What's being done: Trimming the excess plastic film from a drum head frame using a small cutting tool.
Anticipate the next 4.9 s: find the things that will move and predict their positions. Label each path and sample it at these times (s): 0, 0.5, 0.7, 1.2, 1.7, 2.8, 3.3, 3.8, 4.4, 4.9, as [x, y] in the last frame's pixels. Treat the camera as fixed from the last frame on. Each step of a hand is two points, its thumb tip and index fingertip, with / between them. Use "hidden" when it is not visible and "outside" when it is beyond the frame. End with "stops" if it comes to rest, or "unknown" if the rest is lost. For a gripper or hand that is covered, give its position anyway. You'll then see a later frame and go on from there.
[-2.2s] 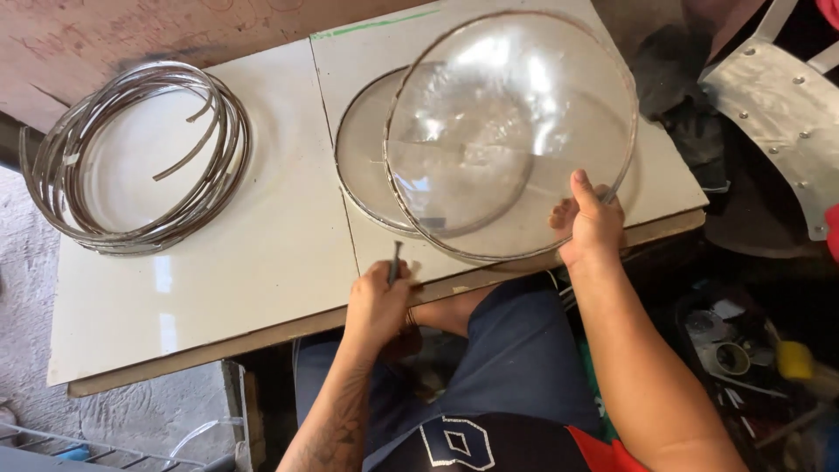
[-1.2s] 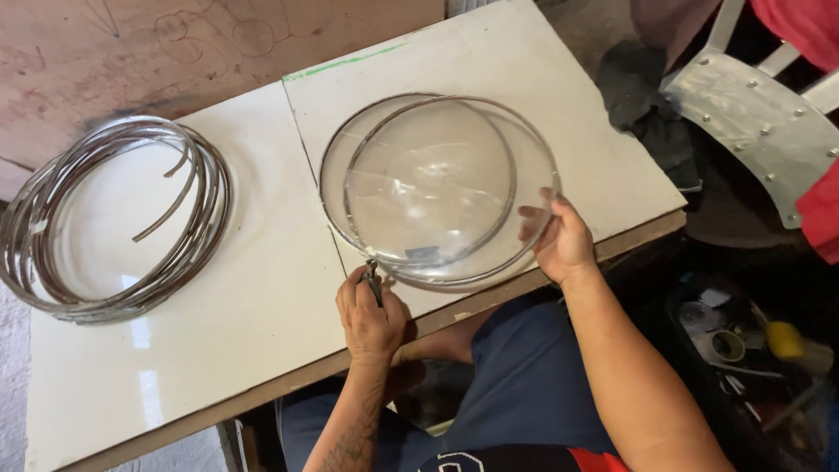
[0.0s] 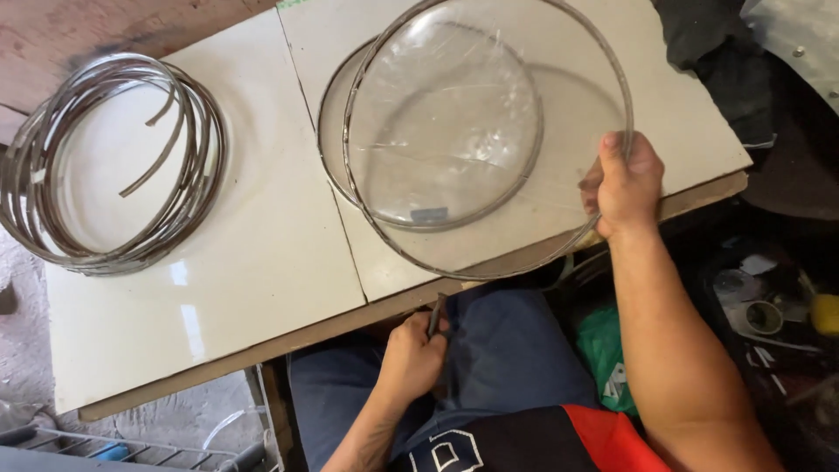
clear drum head with metal rim: [488, 128] [521, 132] [522, 131] [523, 122] [528, 121] [533, 139] [536, 136] [546, 131] [540, 140] [543, 143]
small dark cutting tool: [435, 317] [455, 309] [456, 307] [459, 301] [457, 299] [464, 312] [467, 303] [466, 296] [465, 303] [471, 310]
left hand: [434, 339]/[445, 331] [456, 329]/[467, 324] [458, 326]/[465, 329] [464, 313]/[451, 333] [457, 312]/[453, 327] [470, 328]/[475, 330] [471, 320]/[466, 331] [464, 311]/[462, 323] [470, 317]/[464, 328] [478, 327]/[471, 340]
right hand: [607, 129]/[604, 157] [651, 128]/[648, 158] [653, 129]/[651, 155] [662, 138]/[663, 156] [672, 153]/[670, 169] [666, 145]/[658, 166] [673, 156]/[670, 178] [683, 170]/[676, 190] [673, 155]/[663, 177] [678, 159]/[667, 184]

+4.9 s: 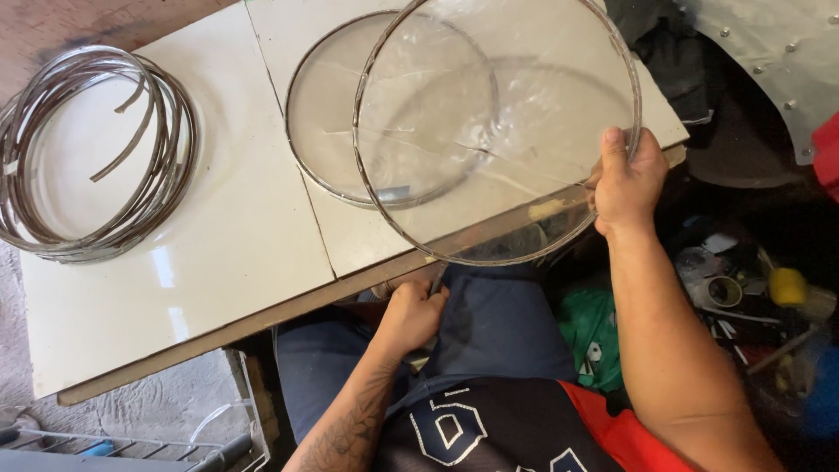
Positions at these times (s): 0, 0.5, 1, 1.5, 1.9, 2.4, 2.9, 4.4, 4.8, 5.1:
right hand: [617, 128]/[609, 152] [618, 131]/[612, 156] [617, 139]/[613, 165] [612, 128]/[604, 153] [616, 132]/[609, 156] [615, 130]/[608, 154] [617, 136]/[607, 164] [615, 137]/[603, 162] [620, 139]/[614, 165] [615, 142]/[606, 169]

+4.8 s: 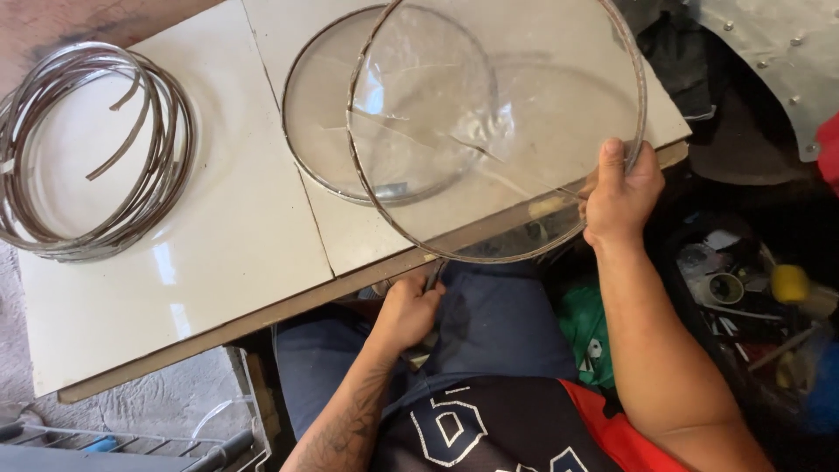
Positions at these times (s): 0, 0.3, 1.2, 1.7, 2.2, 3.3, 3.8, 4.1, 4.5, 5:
clear drum head with metal rim: [496, 113] [496, 110] [483, 101] [451, 91] [468, 110] [464, 99] [475, 106] [477, 108] [476, 99] [478, 99]
small dark cutting tool: [434, 277] [435, 270] [434, 270] [407, 270] [425, 289] [434, 278] [434, 283] [439, 280] stops
left hand: [437, 290]/[438, 299] [437, 281]/[436, 292] [441, 281]/[437, 292] [414, 278]/[413, 291] [427, 303]/[434, 306] [438, 289]/[439, 301] [437, 295]/[441, 302] [441, 294]/[449, 297] [444, 286]/[446, 297] [438, 287]/[441, 299]
right hand: [621, 136]/[614, 162] [616, 139]/[606, 166] [598, 130]/[600, 129] [597, 102]/[575, 132] [606, 112]/[585, 141] [604, 113]/[588, 143] [613, 117]/[592, 144] [613, 119]/[595, 145] [610, 129]/[597, 156] [611, 133]/[597, 159]

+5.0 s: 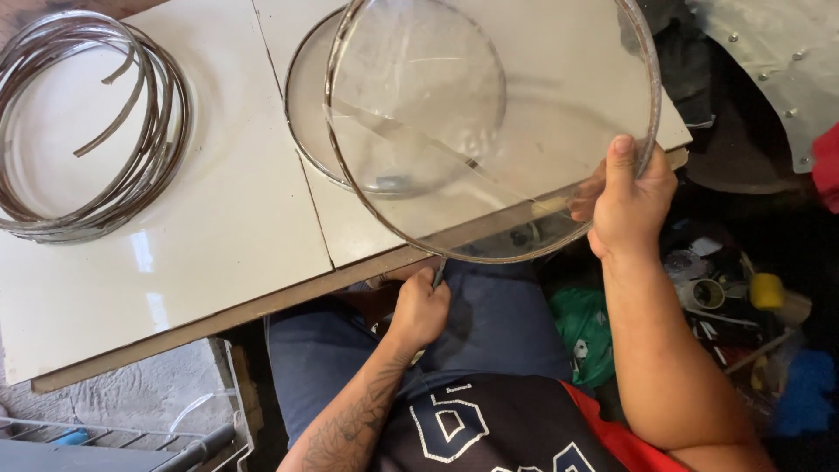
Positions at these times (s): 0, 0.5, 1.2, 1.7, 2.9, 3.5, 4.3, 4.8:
clear drum head with metal rim: [492, 96] [515, 14] outside outside [507, 8] [491, 16] [462, 59] [485, 72]
small dark cutting tool: [438, 274] [415, 242] [391, 222] [393, 225] [407, 241] [412, 239] [413, 251] [415, 252]
left hand: [438, 284]/[440, 296] [415, 269]/[415, 270] [387, 249]/[407, 233] [391, 249]/[408, 248] [403, 265]/[415, 269] [408, 263]/[420, 268] [415, 268]/[416, 277] [418, 266]/[418, 277]
right hand: [623, 136]/[607, 161] [704, 82]/[660, 115] [698, 19]/[651, 67] [666, 51]/[623, 89] [680, 73]/[640, 110] [660, 89]/[622, 124] [611, 128]/[585, 156] [623, 117]/[597, 145]

